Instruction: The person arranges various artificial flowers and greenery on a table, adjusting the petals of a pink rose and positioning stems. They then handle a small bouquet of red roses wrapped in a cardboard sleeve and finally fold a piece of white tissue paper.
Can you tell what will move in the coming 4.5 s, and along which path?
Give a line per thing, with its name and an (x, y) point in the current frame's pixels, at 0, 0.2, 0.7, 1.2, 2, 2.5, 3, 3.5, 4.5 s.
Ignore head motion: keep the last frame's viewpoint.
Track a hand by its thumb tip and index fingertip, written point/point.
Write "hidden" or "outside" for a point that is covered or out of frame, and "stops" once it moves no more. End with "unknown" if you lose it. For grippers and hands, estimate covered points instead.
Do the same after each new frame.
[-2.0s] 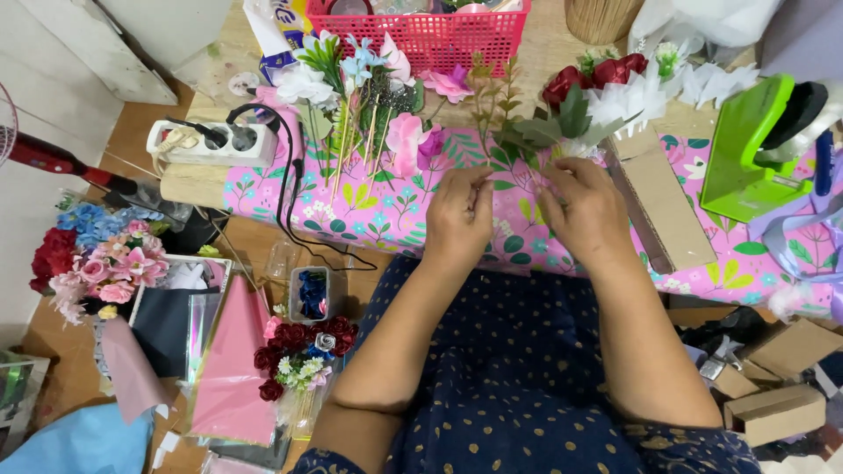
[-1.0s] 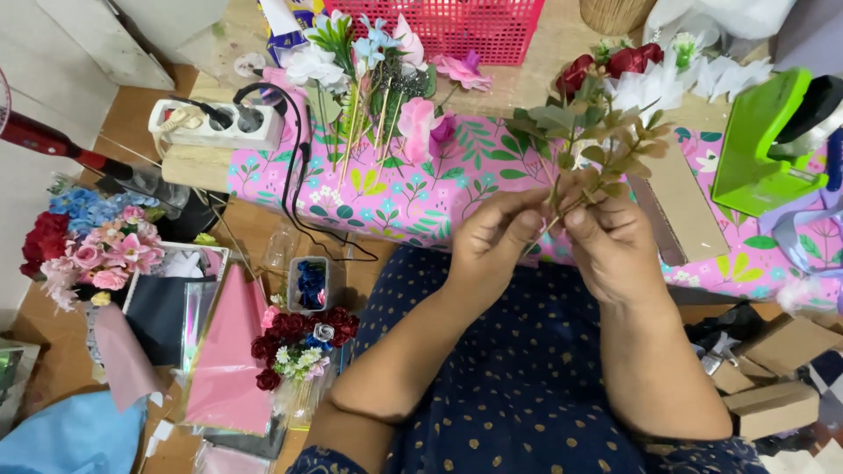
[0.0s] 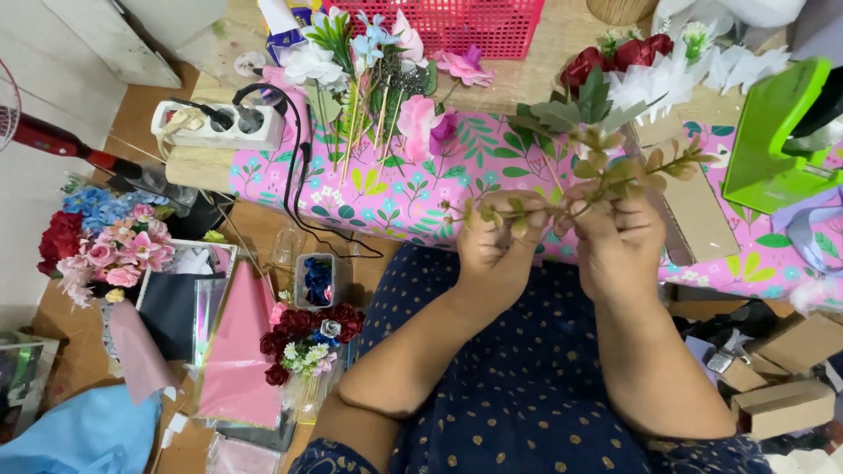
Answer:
olive-brown small-leaf sprig: (593, 184) (586, 177) (585, 193) (575, 187) (561, 190) (499, 130) (495, 104) (507, 97) (507, 97)
dark green three-leaf stem: (593, 105) (593, 105) (593, 105) (593, 105) (593, 105) (593, 105) (593, 105) (593, 105) (620, 45)
red rose bouquet in cardboard sleeve: (669, 158) (669, 158) (669, 158) (669, 158) (669, 158) (669, 158) (669, 158) (669, 158) (710, 129)
left hand: (542, 210)/(540, 202) (536, 214)/(533, 209) (535, 213)/(532, 205) (572, 231)/(566, 224) (564, 234)/(566, 228) (502, 194)/(504, 196) (500, 186)/(502, 173) (519, 173)/(518, 155) (543, 151)/(539, 159)
right hand: (569, 196)/(578, 196) (579, 200)/(586, 199) (569, 194)/(588, 196) (582, 204)/(607, 205) (551, 249)/(561, 259) (658, 178)/(682, 167) (610, 179)/(617, 160) (598, 201)/(603, 196) (679, 197)/(732, 154)

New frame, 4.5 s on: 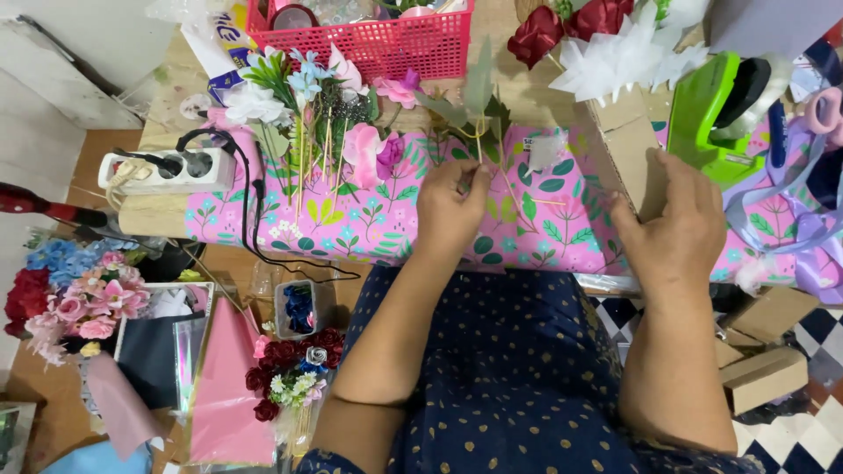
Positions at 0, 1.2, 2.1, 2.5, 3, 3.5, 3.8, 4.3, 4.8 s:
dark green three-leaf stem: (474, 103) (513, 177) (565, 196) (580, 236) (528, 258) (528, 243) (534, 246) (530, 245) (401, 276)
red rose bouquet in cardboard sleeve: (627, 138) (598, 158) stops
left hand: (486, 168)/(485, 175) (514, 240)/(510, 228) (526, 260)/(530, 257) (525, 256)/(516, 228) (532, 262)/(501, 228) (514, 241)/(493, 235) (507, 242)/(472, 224) (489, 247)/(454, 219) (387, 251)/(342, 239)
right hand: (620, 198)/(660, 154) (515, 222)/(523, 199) (545, 234)/(548, 236) (537, 240)/(560, 234) (522, 230)/(540, 242) (536, 230)/(549, 225) (541, 229)/(607, 178) (550, 227)/(623, 173) (550, 196)/(566, 172)

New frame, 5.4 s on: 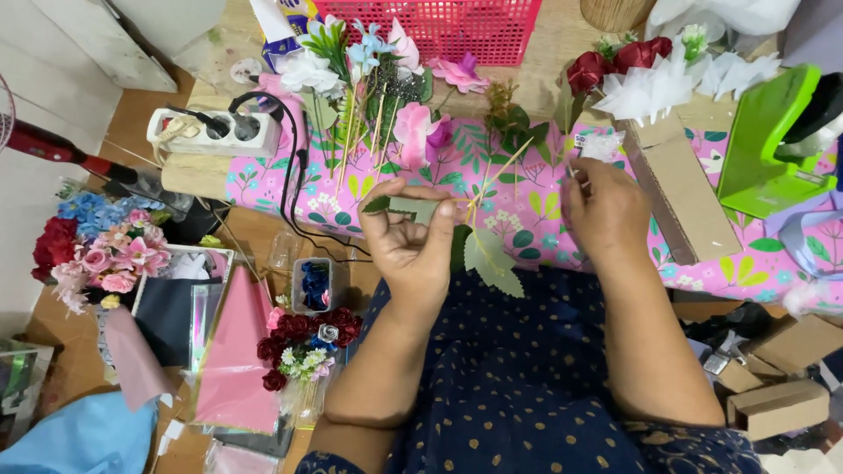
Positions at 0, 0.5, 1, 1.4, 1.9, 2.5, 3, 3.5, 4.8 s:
olive-brown small-leaf sprig: (502, 108) (502, 108) (502, 108) (502, 108) (502, 108) (502, 108) (502, 108) (502, 108) (654, 143)
dark green three-leaf stem: (461, 234) (476, 231) (478, 256) (514, 243) (520, 222) (420, 167) (353, 94) (356, 101) (356, 101)
dark green three-leaf stem: (569, 108) (675, 70) (525, 203) (550, 146) (550, 128) (414, 87) (369, 83) (376, 92) (376, 92)
left hand: (446, 206)/(400, 185) (475, 199)/(442, 171) (508, 215)/(481, 163) (477, 195)/(475, 161) (538, 208)/(528, 190) (431, 174)/(431, 169) (345, 134)/(328, 117) (450, 179)/(447, 161) (575, 237)/(574, 219)
right hand: (573, 183)/(573, 166) (637, 162)/(645, 153) (557, 210)/(548, 211) (555, 210)/(556, 201) (542, 208)/(553, 199) (507, 216)/(527, 195) (592, 159)/(598, 152) (592, 170)/(589, 154) (593, 198)/(594, 193)

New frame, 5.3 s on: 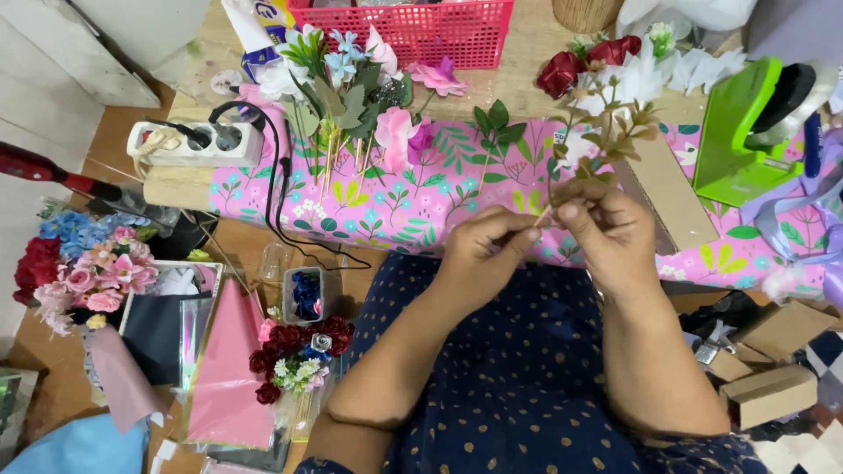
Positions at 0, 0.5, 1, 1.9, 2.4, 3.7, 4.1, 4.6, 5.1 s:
olive-brown small-leaf sprig: (603, 129) (359, 110) (276, 141) (477, 125) (519, 114) (498, 130) stops
green veined rose-leaf sprig: (498, 128) (497, 129) (489, 131) (414, 90) stops
red rose bouquet in cardboard sleeve: (651, 158) (651, 158) (651, 158) (651, 158) (651, 158) (651, 158) (625, 157) (584, 155) (556, 143)
small white tissue piece: (577, 149) (577, 149) (577, 149) (577, 149) (577, 149) (743, 126) (672, 170) (768, 132) hidden
left hand: (539, 231)/(543, 223) (401, 194)/(402, 177) (324, 208)/(320, 191) (449, 221)/(443, 206) (497, 208)/(494, 190) (570, 213)/(566, 186) (635, 225)/(596, 185) (558, 223)/(554, 185) (538, 250)/(505, 171)
right hand: (562, 202)/(563, 188) (481, 180)/(502, 180) (504, 174)/(517, 176) (465, 180)/(467, 179) (632, 148)/(638, 143) (744, 141)/(740, 134) (681, 183)/(684, 165) (755, 151)/(805, 127) (668, 131)/(680, 114)

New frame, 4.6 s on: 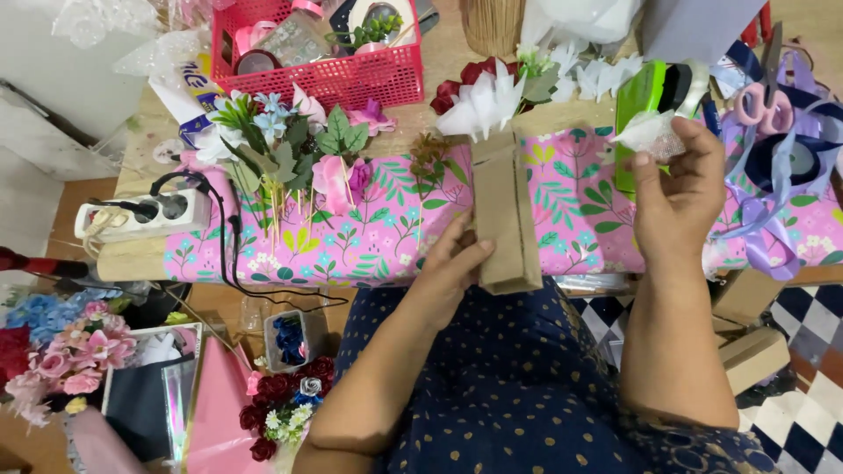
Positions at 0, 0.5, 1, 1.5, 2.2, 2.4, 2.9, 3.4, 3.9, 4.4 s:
red rose bouquet in cardboard sleeve: (498, 178) (461, 175) (504, 168) (491, 189) (469, 211) (466, 216) (477, 224) (474, 246) (476, 278) (475, 267)
left hand: (488, 243)/(483, 206) (469, 272)/(428, 204) (526, 295)/(460, 240) (492, 276)/(409, 173) (502, 259)/(431, 181) (502, 259)/(431, 180) (510, 267)/(443, 192) (507, 289)/(444, 207) (514, 320)/(447, 233) (506, 302)/(448, 228)
right hand: (644, 153)/(678, 127) (567, 146)/(573, 129) (511, 227)/(551, 153) (523, 246)/(534, 176) (527, 234)/(551, 246) (518, 230)/(523, 243) (523, 242)/(531, 254) (518, 268)/(523, 270) (524, 287)/(533, 300) (524, 290)/(534, 293)

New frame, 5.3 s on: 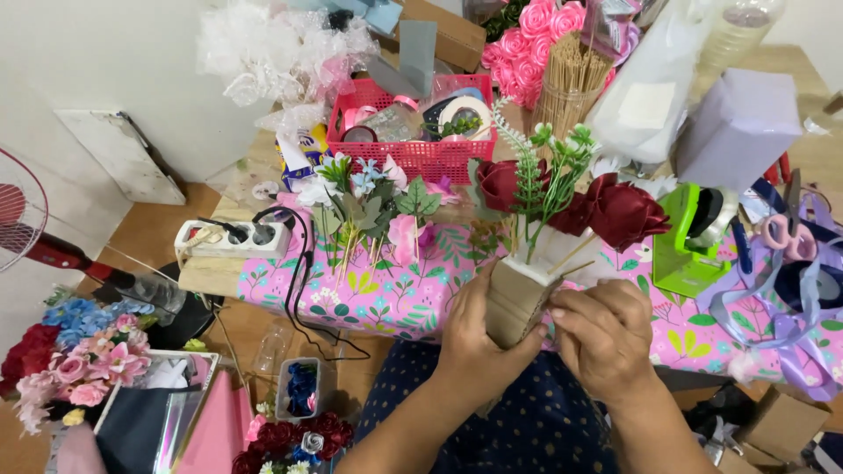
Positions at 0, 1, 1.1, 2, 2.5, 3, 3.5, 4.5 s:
red rose bouquet in cardboard sleeve: (520, 290) (526, 312) (523, 313) (529, 316) (535, 318) (540, 319) (553, 328) (513, 315)
left hand: (543, 327)/(494, 257) (553, 355)/(501, 278) (553, 357)/(502, 277) (553, 361)/(502, 283) (559, 365)/(511, 288) (559, 364)/(514, 288) (563, 369)/(532, 294) (530, 346)/(482, 279)
right hand: (558, 312)/(560, 314) (561, 336)/(570, 338) (566, 337)/(577, 339) (587, 321)/(590, 356) (558, 367)/(580, 359) (566, 350)/(582, 361) (620, 351)/(632, 401) (569, 320)/(568, 317)

